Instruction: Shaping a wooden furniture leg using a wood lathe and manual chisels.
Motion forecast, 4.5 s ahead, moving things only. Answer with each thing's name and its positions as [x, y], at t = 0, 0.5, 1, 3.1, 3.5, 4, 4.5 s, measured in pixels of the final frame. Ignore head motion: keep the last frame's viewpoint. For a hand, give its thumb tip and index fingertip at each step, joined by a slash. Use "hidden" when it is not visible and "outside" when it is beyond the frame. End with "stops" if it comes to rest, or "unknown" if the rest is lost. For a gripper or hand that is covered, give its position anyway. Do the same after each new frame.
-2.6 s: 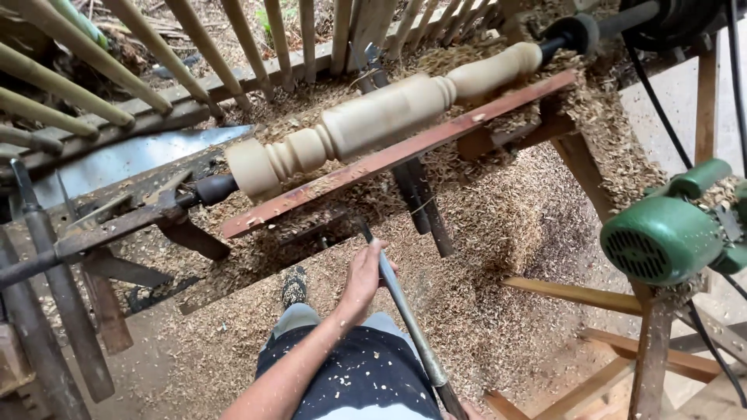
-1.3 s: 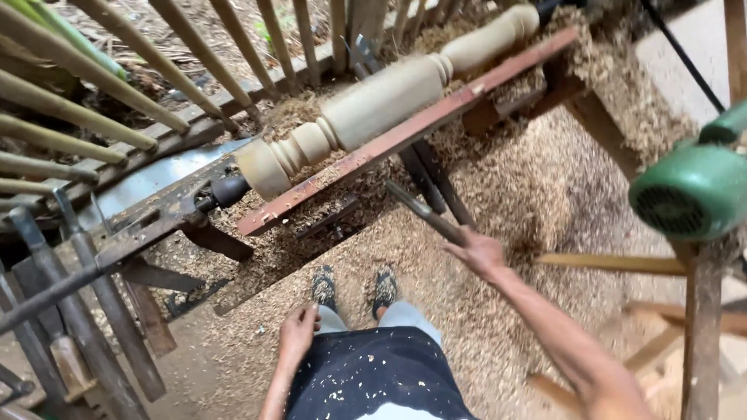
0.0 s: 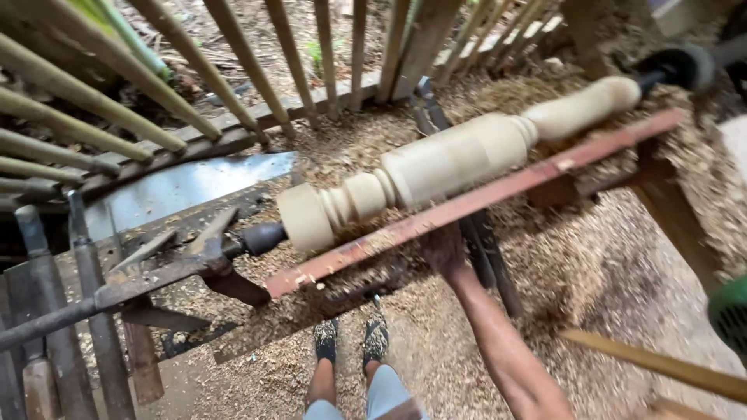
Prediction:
turning chisel with long steel shaft and short wooden handle: hidden hidden hidden hidden [441, 239] [454, 246] [428, 256]
right hand: [416, 228]/[418, 210] [372, 190]/[356, 164] [386, 225]/[381, 214] unknown

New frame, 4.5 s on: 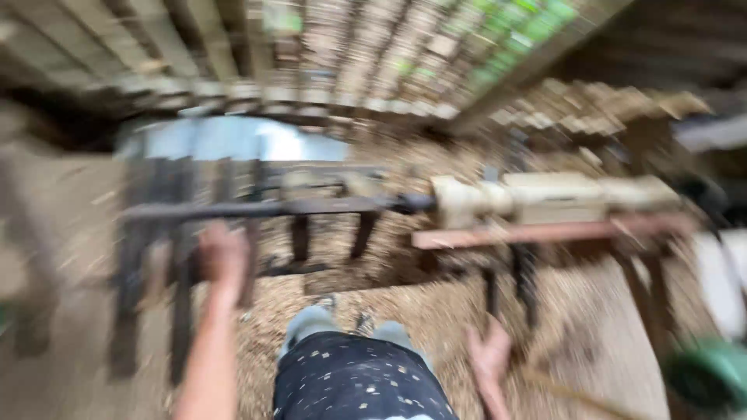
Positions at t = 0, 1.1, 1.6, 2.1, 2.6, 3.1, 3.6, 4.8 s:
round-nosed gouge with long dark wooden handle: hidden [476, 367] [503, 348] [496, 346] [475, 347] stops
left hand: [238, 234]/[226, 236] [469, 270]/[473, 281] [506, 235]/[514, 250] [500, 233]/[511, 251] [497, 231]/[509, 251] [497, 231]/[508, 251] [504, 231]/[506, 259] [496, 225]/[507, 247]
right hand: [470, 331]/[485, 318] outside unknown

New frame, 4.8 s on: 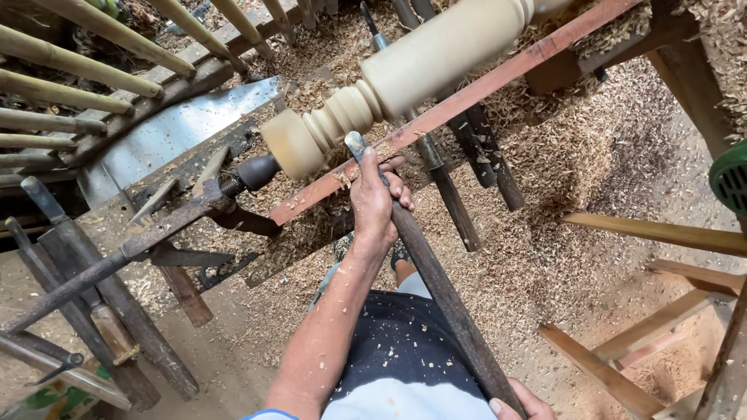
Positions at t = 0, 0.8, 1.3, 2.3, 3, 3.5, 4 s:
left hand: [366, 151]/[402, 162] [361, 150]/[401, 161] [359, 150]/[400, 160] [371, 146]/[395, 180] [380, 144]/[401, 171] [381, 141]/[407, 165] [377, 142]/[398, 176]

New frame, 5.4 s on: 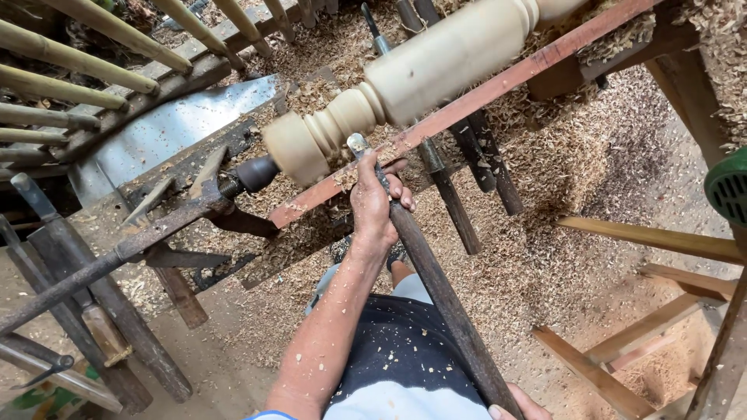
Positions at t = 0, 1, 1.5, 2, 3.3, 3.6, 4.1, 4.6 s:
round-nosed gouge with long dark wooden handle: [430, 274] [435, 269] [436, 268] [436, 268] [441, 265] stops
left hand: [367, 152]/[404, 164] [364, 151]/[404, 164] [359, 152]/[401, 164] [353, 154]/[401, 167] [372, 150]/[395, 171] [374, 148]/[397, 168] [380, 147]/[405, 168] [382, 145]/[409, 170]
right hand: [493, 404]/[492, 384] [508, 397]/[505, 376] [513, 394]/[511, 373] [515, 393]/[512, 370] [510, 399]/[507, 377] stops

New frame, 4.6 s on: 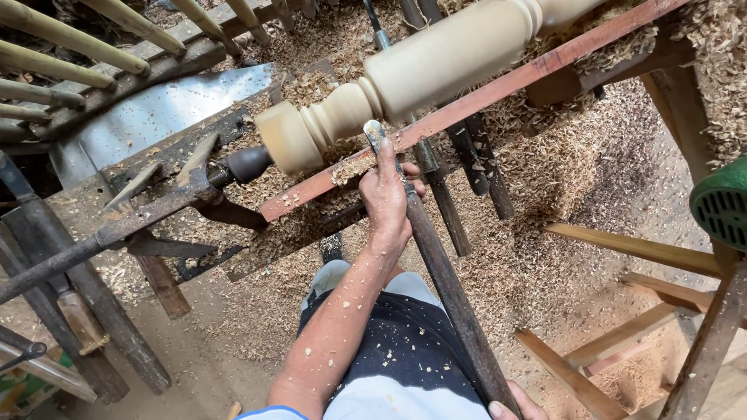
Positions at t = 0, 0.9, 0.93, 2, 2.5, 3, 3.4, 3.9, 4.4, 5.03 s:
round-nosed gouge with long dark wooden handle: [439, 266] [416, 272] stops
left hand: [382, 144]/[407, 170] [365, 160]/[402, 167] [365, 159]/[403, 166] [359, 145]/[393, 166] [359, 145]/[393, 166] [362, 145]/[394, 167] stops
right hand: [493, 401]/[489, 379] [451, 391]/[448, 371] [449, 392]/[447, 372] [436, 401]/[438, 383] [436, 401]/[437, 382] [437, 402]/[438, 382] [441, 403]/[440, 381] [445, 405]/[441, 383] stops

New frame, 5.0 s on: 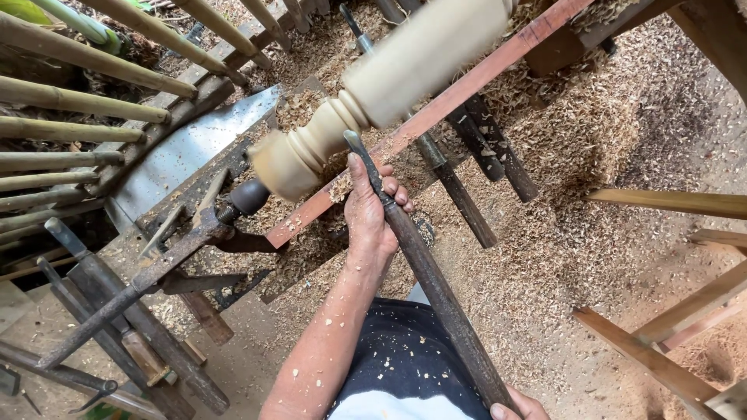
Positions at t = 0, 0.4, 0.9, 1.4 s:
right hand: [494, 404]/[488, 379] [496, 404]/[489, 381] [502, 407]/[493, 391] [508, 409]/[501, 401]

